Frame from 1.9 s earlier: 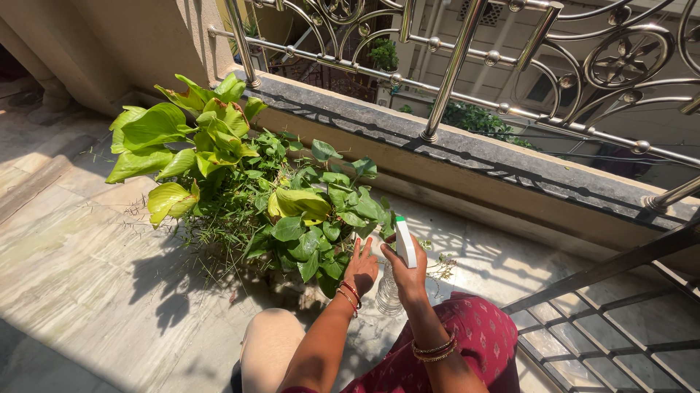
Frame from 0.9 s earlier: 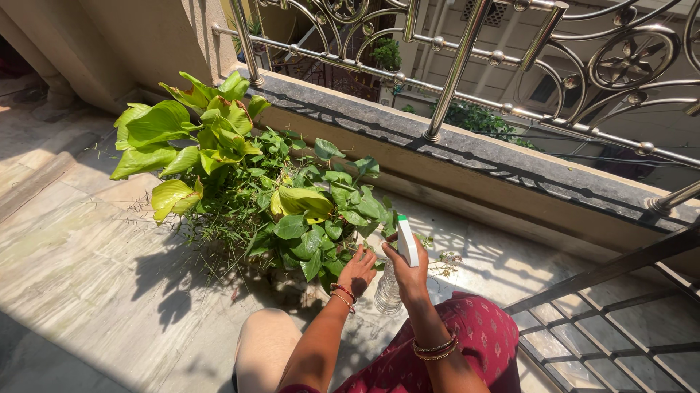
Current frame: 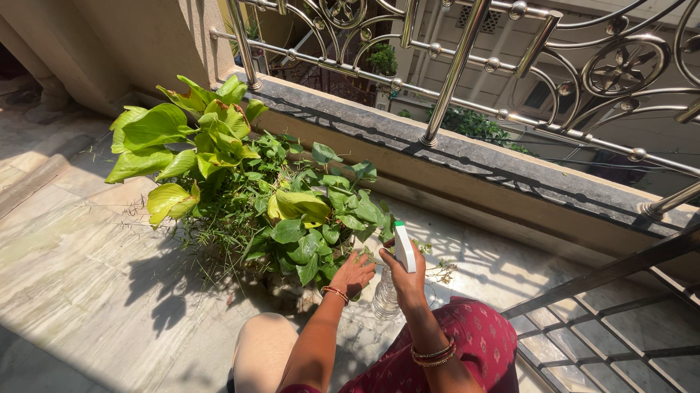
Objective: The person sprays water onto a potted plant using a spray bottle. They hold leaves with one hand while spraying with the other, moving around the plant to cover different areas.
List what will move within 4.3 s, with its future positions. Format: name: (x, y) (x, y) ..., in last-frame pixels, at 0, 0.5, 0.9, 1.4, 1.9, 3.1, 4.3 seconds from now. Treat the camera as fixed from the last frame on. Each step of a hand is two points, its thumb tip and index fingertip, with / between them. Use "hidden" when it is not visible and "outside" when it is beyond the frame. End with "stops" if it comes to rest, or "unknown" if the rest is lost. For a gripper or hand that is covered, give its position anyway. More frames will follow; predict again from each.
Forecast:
clear spray bottle with white and green nozzle: (394, 274) (394, 275) (393, 275) (366, 296) (355, 313) (354, 310) (357, 296)
left hand: (368, 277)/(370, 275) (366, 273)/(363, 270) (354, 249)/(350, 246) (335, 244)/(339, 239) (336, 237)/(341, 226) (331, 227)/(339, 225) (350, 229)/(351, 226)
right hand: (381, 252)/(388, 244) (380, 252)/(386, 244) (377, 254)/(383, 245) (351, 275)/(357, 267) (336, 291)/(342, 286) (336, 290)/(341, 285) (342, 273)/(347, 266)

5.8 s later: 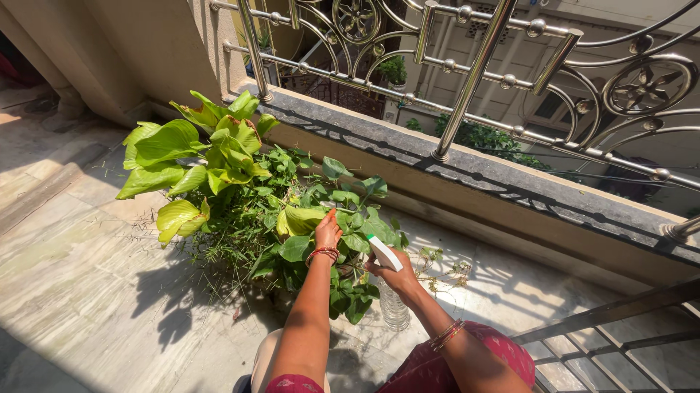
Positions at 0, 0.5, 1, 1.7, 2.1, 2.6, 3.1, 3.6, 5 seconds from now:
left hand: (333, 214)/(334, 207) (325, 208)/(334, 206) (327, 208)/(336, 207) (328, 208)/(337, 207) (327, 207)/(336, 206) (330, 207)/(332, 206) (348, 243)/(359, 239) (364, 243)/(363, 232) (336, 241)/(336, 224)
right hand: (364, 267)/(370, 262) (361, 270)/(368, 262) (359, 271)/(367, 264) (362, 267)/(368, 262) (364, 268)/(371, 263) (369, 264)/(376, 257) (378, 258)/(384, 252) (376, 258)/(382, 252) (362, 281)/(366, 271)

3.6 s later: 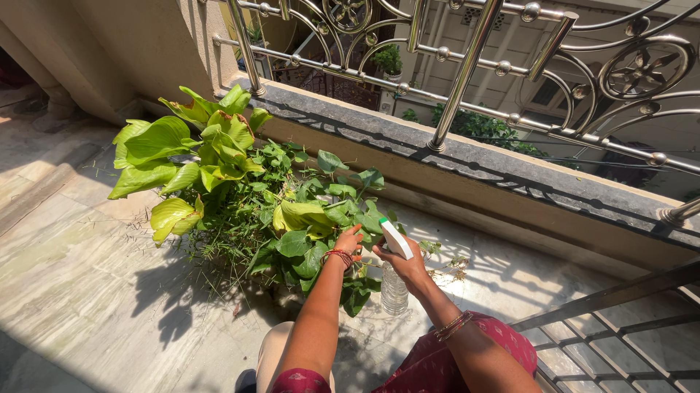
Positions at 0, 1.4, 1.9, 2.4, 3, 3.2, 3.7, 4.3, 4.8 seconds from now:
clear spray bottle with white and green nozzle: (395, 266) (386, 277) (388, 277) (390, 278) (392, 276) (392, 277) (403, 264) stops
left hand: (361, 236)/(360, 226) (333, 235)/(333, 218) (330, 233)/(329, 215) (329, 231)/(328, 216) (330, 232)/(328, 216) (331, 231)/(329, 215) (338, 215)/(329, 207) (370, 221)/(372, 218) (368, 221)/(365, 214)
right hand: (373, 252)/(379, 245) (359, 274)/(363, 264) (361, 274)/(366, 266) (363, 275)/(368, 266) (367, 270)/(370, 260) (365, 273)/(368, 263) (380, 249)/(385, 242) stops

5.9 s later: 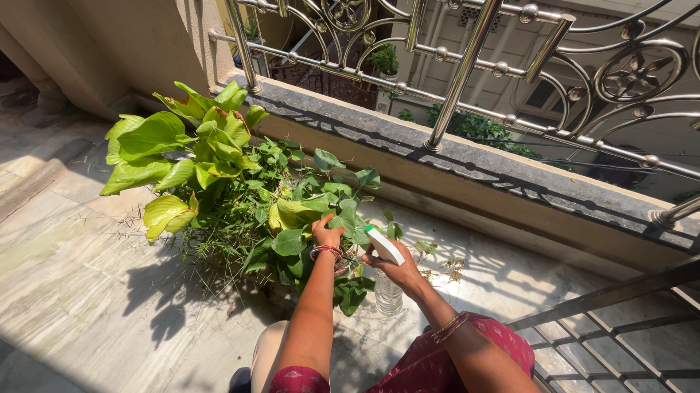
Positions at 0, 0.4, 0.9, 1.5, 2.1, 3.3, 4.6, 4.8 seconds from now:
clear spray bottle with white and green nozzle: (387, 271) (387, 275) (384, 276) (385, 275) (387, 272) (387, 271) (407, 259) (408, 258)
left hand: (344, 227)/(334, 214) (337, 228)/(333, 208) (343, 225)/(332, 203) (344, 227)/(332, 201) (344, 227)/(331, 201) (345, 225)/(331, 201) (354, 223)/(358, 213) (377, 229)/(378, 217)
right hand: (362, 260)/(369, 255) (359, 266)/(366, 259) (356, 269)/(362, 262) (358, 268)/(364, 262) (361, 265)/(368, 257) (362, 262)/(369, 255) (387, 244)/(392, 237) (388, 243)/(393, 236)

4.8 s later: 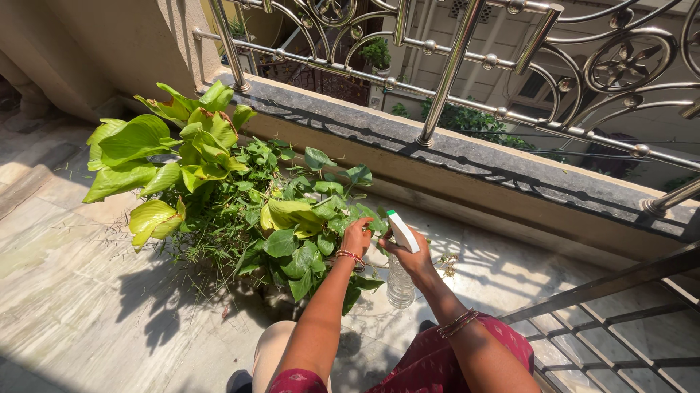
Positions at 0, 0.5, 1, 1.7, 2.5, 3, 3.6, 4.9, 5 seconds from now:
clear spray bottle with white and green nozzle: (400, 259) (397, 258) (382, 272) (378, 278) (382, 278) (382, 276) (388, 267) (412, 251) (411, 252)
left hand: (370, 230)/(371, 217) (371, 228)/(368, 215) (337, 226)/(332, 215) (335, 224)/(323, 206) (332, 221)/(320, 204) (333, 221)/(320, 204) (335, 221)/(326, 207) (369, 250)/(376, 242) (367, 248)/(371, 240)
right hand: (380, 244)/(385, 237) (375, 242)/(382, 236) (356, 261)/(364, 255) (350, 273)/(355, 265) (354, 270)/(362, 263) (356, 265)/(363, 259) (367, 253)/(373, 247) (392, 233)/(399, 229) (390, 235)/(398, 232)

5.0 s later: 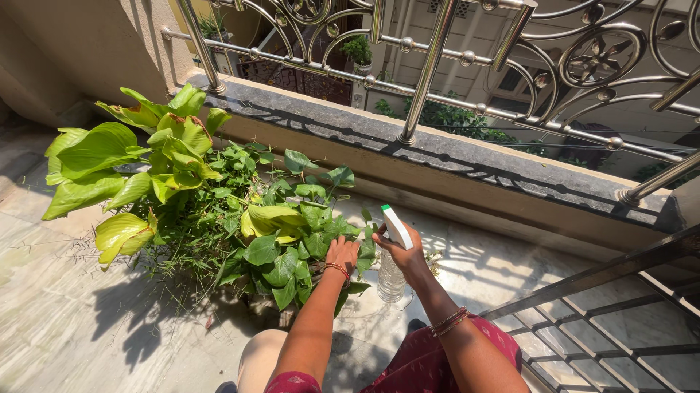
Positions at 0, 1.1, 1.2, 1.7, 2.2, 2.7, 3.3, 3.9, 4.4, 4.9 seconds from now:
clear spray bottle with white and green nozzle: (394, 254) (373, 279) (374, 281) (370, 284) (372, 281) (374, 278) (375, 278) (370, 280) (383, 260) (397, 257)
left hand: (352, 250)/(356, 242) (332, 227)/(326, 218) (331, 227)/(324, 217) (333, 227)/(324, 210) (334, 228)/(325, 209) (333, 228)/(325, 209) (334, 227)/(325, 209) (336, 227)/(326, 209) (348, 227)/(340, 232) (361, 259)/(373, 242)
right hand: (372, 238)/(380, 234) (344, 270)/(351, 263) (343, 271)/(352, 266) (340, 276)/(348, 269) (341, 272)/(350, 266) (344, 269)/(352, 262) (346, 267)/(354, 261) (342, 273)/(349, 266) (362, 247)/(368, 240) (377, 242)/(384, 237)

